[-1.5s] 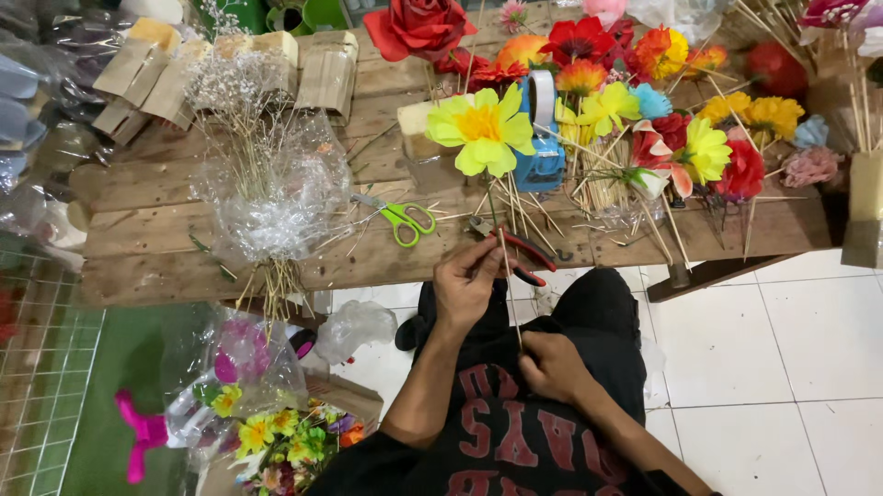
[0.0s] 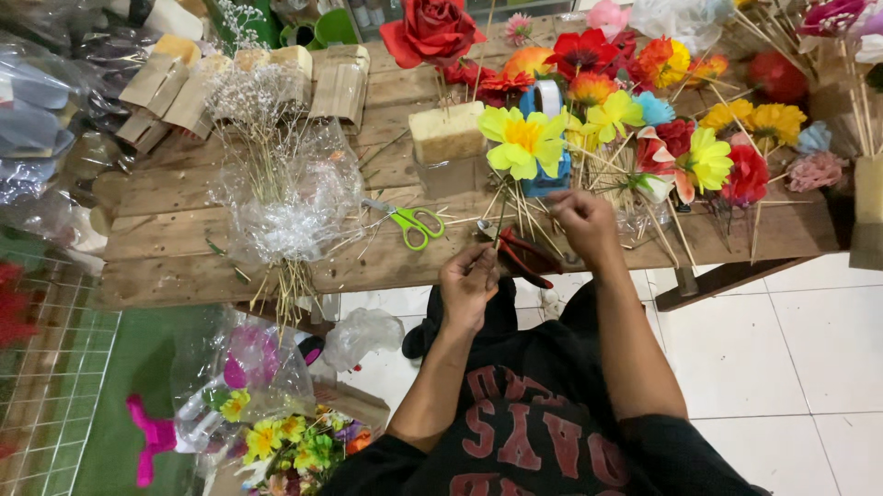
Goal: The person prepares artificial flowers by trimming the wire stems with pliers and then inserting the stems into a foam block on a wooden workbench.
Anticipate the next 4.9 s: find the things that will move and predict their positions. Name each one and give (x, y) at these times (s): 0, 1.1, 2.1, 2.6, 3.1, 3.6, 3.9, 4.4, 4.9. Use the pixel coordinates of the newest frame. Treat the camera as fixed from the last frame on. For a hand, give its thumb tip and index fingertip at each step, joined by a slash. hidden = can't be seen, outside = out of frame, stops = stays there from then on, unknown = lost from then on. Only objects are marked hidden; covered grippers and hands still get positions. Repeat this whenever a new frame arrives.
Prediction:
large yellow flower with orange center: (523, 139) (617, 153) (614, 193) (578, 182) (589, 160) (572, 134) (573, 122) (534, 105) (627, 119)
left hand: (495, 255)/(497, 249) (518, 267)/(523, 270) (530, 294)/(520, 315) (529, 290)/(528, 312) (520, 282)/(530, 293) (505, 266)/(520, 269) (506, 260)/(517, 256) (503, 256)/(510, 244) (514, 259)/(523, 260)
right hand: (551, 213)/(548, 218) (520, 256)/(540, 271) (523, 295)/(532, 297) (526, 283)/(527, 280) (527, 241)/(530, 240) (540, 155)/(548, 170) (543, 178)/(538, 186) (514, 252)/(514, 255) (519, 258)/(519, 257)

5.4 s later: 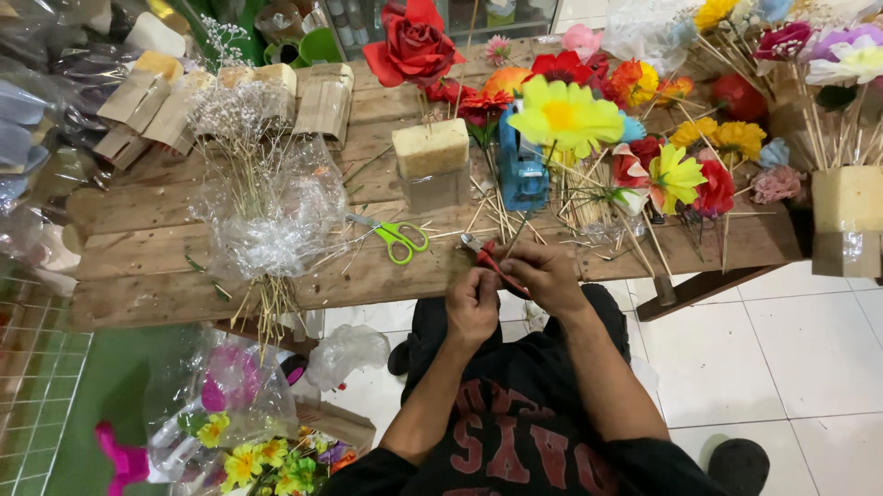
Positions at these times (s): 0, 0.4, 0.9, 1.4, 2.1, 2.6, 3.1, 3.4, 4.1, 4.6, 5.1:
large yellow flower with orange center: (566, 118) (565, 123) (556, 117) (457, 177) (380, 165) (355, 178) (327, 107) (235, 121) (263, 104) (265, 117) (212, 81)
red-handled pliers: (490, 258) (490, 258) (490, 258) (490, 258) (490, 258) (490, 258) (490, 258) (486, 258) (453, 267) (460, 251) (480, 246)
left hand: (490, 277)/(501, 288) (494, 276)/(504, 291) (504, 284)/(514, 285) (457, 262)/(463, 236) (394, 213)/(385, 192) (385, 208)/(356, 182) (438, 237)/(433, 225) (390, 213)/(385, 212) (395, 197)/(394, 196) (398, 199)/(396, 197) (373, 163)/(367, 163)
right hand: (499, 267)/(499, 268) (498, 270)/(508, 275) (499, 277)/(506, 279) (485, 303)/(491, 306) (477, 319)/(466, 316) (487, 314)/(475, 305) (477, 292)/(465, 288) (486, 283)/(507, 258) (463, 291)/(461, 285) (463, 274)/(470, 284) (484, 268)/(507, 255)

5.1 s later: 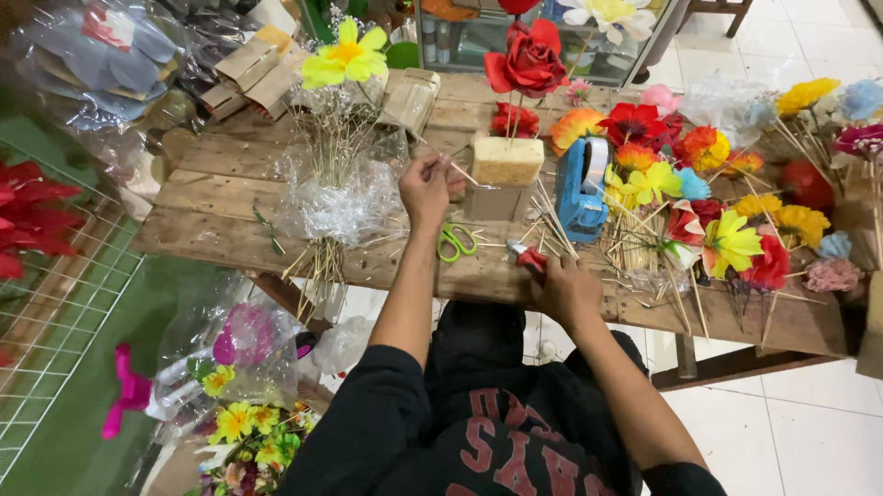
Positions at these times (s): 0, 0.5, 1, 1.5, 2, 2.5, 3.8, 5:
large yellow flower with orange center: (345, 55) outside outside outside outside outside outside outside
red-handled pliers: (533, 259) (546, 272) stops
left hand: (458, 158)/(451, 157) (460, 93)/(460, 92) (465, 101)/(466, 103) (476, 126)/(478, 127) (483, 121)/(479, 119) (484, 129)/(478, 129) (506, 182)/(483, 147) (466, 245)/(471, 236)
right hand: (529, 282)/(554, 275) (530, 193)/(538, 147) (532, 180)/(531, 151) (531, 180)/(532, 149) (532, 180)/(532, 149) (533, 176)/(532, 148) (532, 208)/(551, 162) (640, 325)/(646, 315)

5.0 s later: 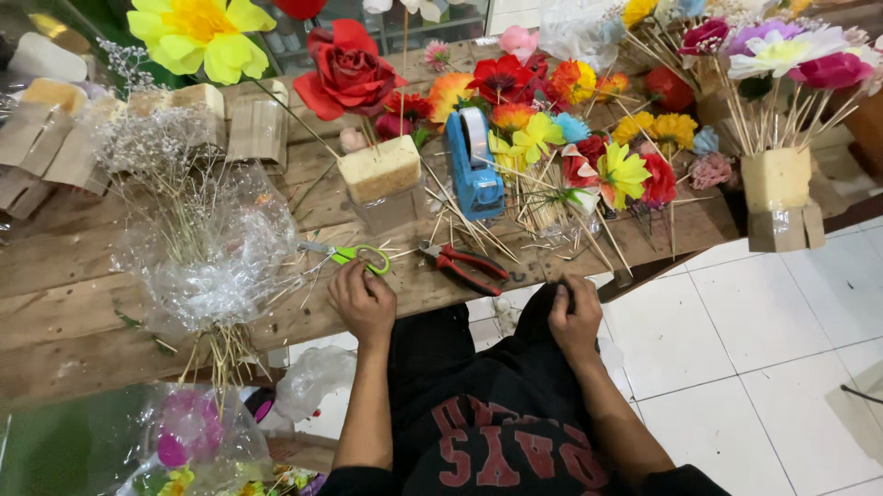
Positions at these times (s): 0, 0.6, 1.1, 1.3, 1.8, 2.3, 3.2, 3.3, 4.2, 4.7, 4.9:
red-handled pliers: (466, 266) (466, 266) (466, 266) (466, 266) (466, 266) (466, 266) (466, 266) (466, 266) (438, 296) (441, 290) (448, 296)
golden yellow ruffled flower: (581, 83) (581, 83) (581, 83) (581, 83) (588, 83) outside (419, 273) (406, 285) (311, 349) (383, 362) (400, 364)
lemon-yellow flower: (622, 174) (630, 152) (602, 106) (604, 111) (610, 123) stops
left hand: (367, 274)/(368, 264) (367, 278)/(372, 268) (368, 282)/(370, 270) (371, 285)/(373, 272) (371, 284)/(373, 272) (371, 288)/(373, 275) (453, 319)/(467, 321) (443, 310)/(442, 320) (364, 302)/(364, 302) (417, 302)/(413, 305) (419, 304)/(416, 296)
right hand: (563, 289)/(565, 278) (593, 185)/(590, 177) (634, 135)/(625, 104) (562, 102)/(554, 103) (529, 113)/(553, 133) (583, 73)/(581, 70) (462, 308)/(452, 311) (455, 308)/(446, 302) (439, 319)/(447, 326) (447, 305)/(444, 305) (456, 292)/(452, 317)

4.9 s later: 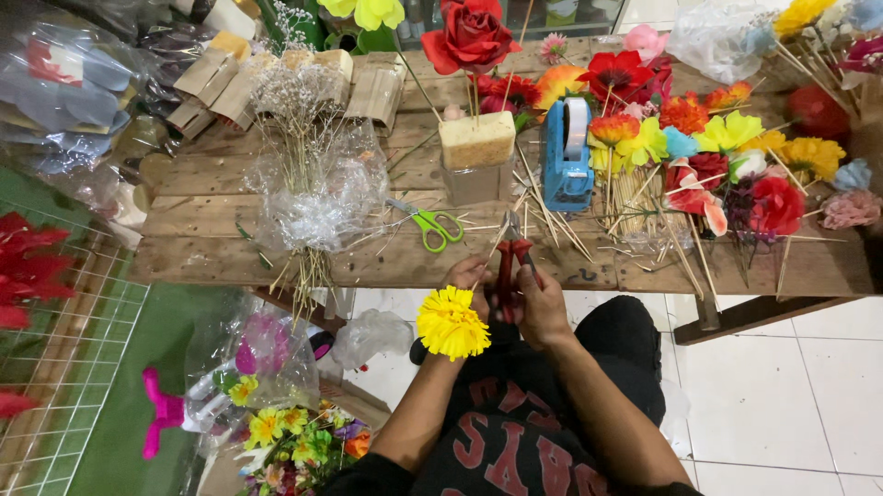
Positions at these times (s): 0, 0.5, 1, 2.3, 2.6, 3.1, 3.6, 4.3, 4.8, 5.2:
red-handled pliers: (512, 265) (529, 253) (535, 258) stops
golden yellow ruffled flower: (453, 322) (382, 278) (485, 256) (567, 47) (555, 39) stops
small yellow flower: (639, 142) (639, 142) (639, 142) (639, 142) (639, 142) (639, 142) (639, 142) (660, 111) (456, 218) (394, 191)
left hand: (482, 271)/(481, 263) (441, 251)/(438, 252) (500, 267)/(486, 262) (460, 158)/(461, 128) (465, 155)/(463, 128) (466, 152)/(467, 125) (471, 215)/(462, 191) (537, 243)/(535, 239) (493, 232)/(489, 225) (443, 226)/(443, 233)
right hand: (520, 265)/(511, 289) (519, 280)/(546, 275) (486, 280)/(491, 267) (511, 116)/(507, 110) (505, 107)/(502, 106) (507, 112)/(507, 99) (660, 244)/(670, 240) (623, 208)/(629, 207) (527, 256)/(529, 238) (677, 213)/(702, 217)

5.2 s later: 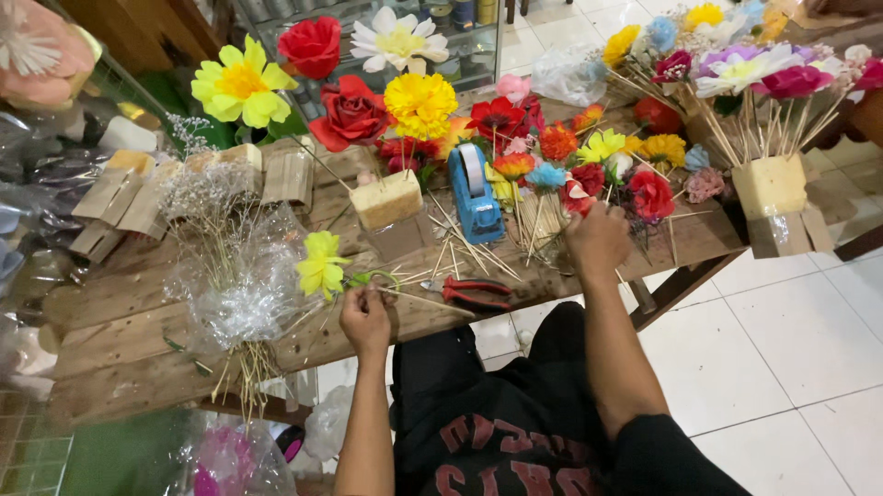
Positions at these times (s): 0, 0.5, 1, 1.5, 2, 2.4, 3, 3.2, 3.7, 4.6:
small yellow flower: (322, 265) (326, 256) (349, 258) (346, 268) (349, 269) (347, 268) (345, 266) (342, 266) (338, 275) (338, 275)
white rosebud: (620, 165) (611, 129) (605, 160) (605, 156) hidden hidden hidden hidden hidden hidden
large magenta daisy: (528, 112) (528, 112) (528, 112) (528, 112) (532, 127) (554, 121) (572, 137) (515, 225) (446, 286) (414, 324)
left hand: (375, 286)/(376, 292) (361, 283)/(362, 285) (363, 290)/(363, 293) (363, 291)/(363, 287) (367, 295)/(368, 292) (365, 296)/(366, 292) (365, 290)/(367, 288) (369, 284)/(372, 289) (371, 326)/(429, 287) (410, 326)/(405, 311)
right hand: (574, 224)/(594, 222) (603, 215)/(605, 208) (642, 179)/(647, 177) (532, 152)/(533, 136) (538, 138)/(539, 130) (547, 150)/(555, 118) (534, 140)/(546, 134) (476, 240)/(486, 232) (441, 310)/(446, 298) (445, 326)/(430, 332)

